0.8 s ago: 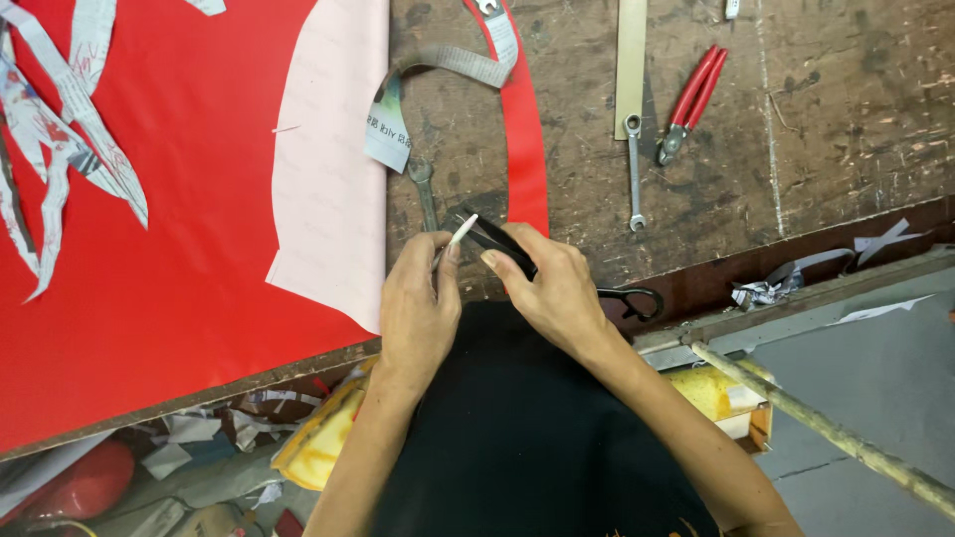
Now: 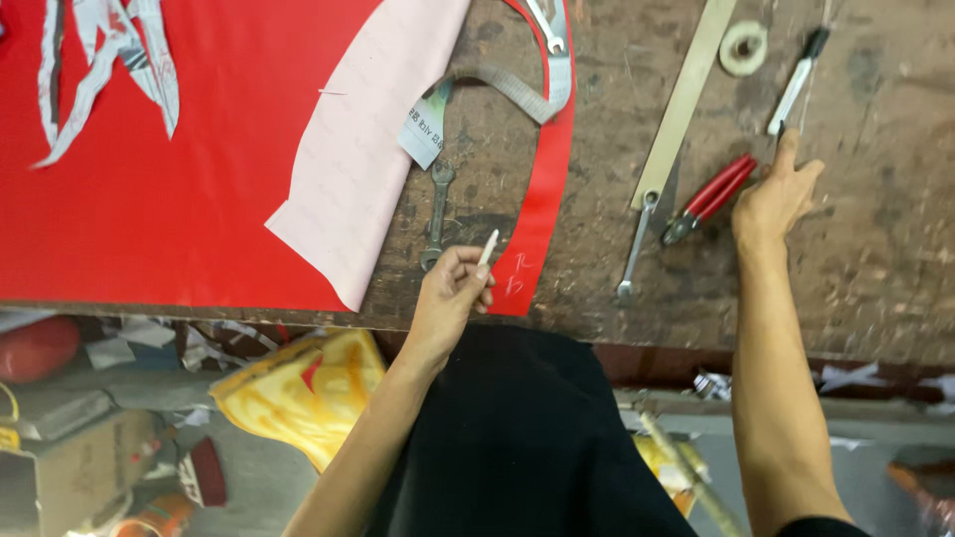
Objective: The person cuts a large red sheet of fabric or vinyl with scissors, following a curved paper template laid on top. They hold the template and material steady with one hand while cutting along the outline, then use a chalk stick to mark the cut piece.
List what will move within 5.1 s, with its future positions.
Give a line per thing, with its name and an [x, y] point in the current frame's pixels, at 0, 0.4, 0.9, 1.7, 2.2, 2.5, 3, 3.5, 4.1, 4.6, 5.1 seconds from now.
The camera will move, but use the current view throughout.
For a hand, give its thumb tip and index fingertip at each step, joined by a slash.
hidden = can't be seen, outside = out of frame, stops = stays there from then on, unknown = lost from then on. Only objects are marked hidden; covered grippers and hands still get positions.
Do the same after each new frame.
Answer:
black scissors: [779, 201] [803, 183] stops
white chalk stick: [488, 249] [521, 221] [577, 55] [624, 94] [743, 25] outside [800, 31] [921, 3] [940, 0] [927, 28] outside
curved newspaper template: [477, 78] [477, 78] [508, 89] [530, 155] [647, 83] [775, 15] outside outside outside outside outside
round metal weight: [743, 48] [743, 48] [743, 48] [743, 48] [743, 48] [743, 48] [736, 56] outside outside [933, 12] outside
left hand: [486, 267]/[490, 257] [527, 246]/[517, 228] [533, 165]/[540, 125] [563, 180]/[558, 132] [572, 144]/[561, 105] [545, 200]/[540, 166] [540, 202]/[535, 170] [529, 200]/[525, 174] [529, 194]/[522, 178] [529, 187]/[518, 175] [523, 194]/[514, 183]
right hand: [767, 187]/[790, 131] [611, 185]/[607, 173] [557, 62]/[565, 50] [597, 125]/[597, 88] [699, 33]/[708, 26] outside [739, 63]/[767, 33] outside outside [912, 23]/[943, 4] outside

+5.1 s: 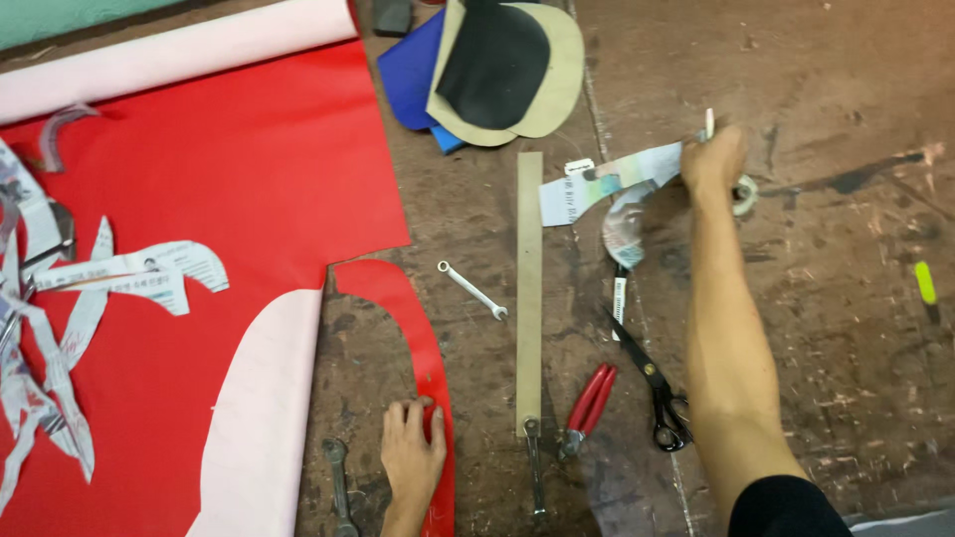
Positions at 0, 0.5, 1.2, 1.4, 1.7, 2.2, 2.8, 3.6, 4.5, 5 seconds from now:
white chalk stick: [709, 124] [687, 155] [690, 186] [697, 187] [683, 150] [529, 77] [776, 207] [535, 152] [500, 444] [460, 407]
curved newspaper template: [619, 178] [602, 195] [598, 210] [601, 210] [593, 201] [504, 196] stops
round metal weight: [740, 194] [740, 194] [740, 194] [740, 194] [740, 194] [740, 194] [750, 203] [484, 127] stops
large red vinyl sheet: [194, 313] [194, 313] [194, 313] [194, 313] [194, 313] [194, 313] [194, 313] [194, 313] [194, 313] [112, 531]
stack of black, beige and blue fabric pieces: [489, 69] [489, 69] outside [498, 22] [498, 22] [498, 22] [498, 22] hidden hidden hidden
left hand: [437, 413]/[428, 402] [480, 212]/[454, 153] [504, 81]/[503, 12] [490, 129]/[461, 70] [430, 207]/[421, 185] [430, 207]/[423, 184] [435, 210]/[428, 183] [447, 213]/[436, 180] [474, 526]/[468, 491] [283, 515]/[238, 521]
right hand: [687, 131]/[708, 123] [670, 150]/[688, 138] [667, 172]/[681, 163] [670, 176]/[685, 165] [636, 158]/[645, 136] [515, 105]/[524, 66] [750, 204]/[764, 199] [522, 162]/[528, 128] [490, 443]/[487, 426] [453, 424]/[467, 404]

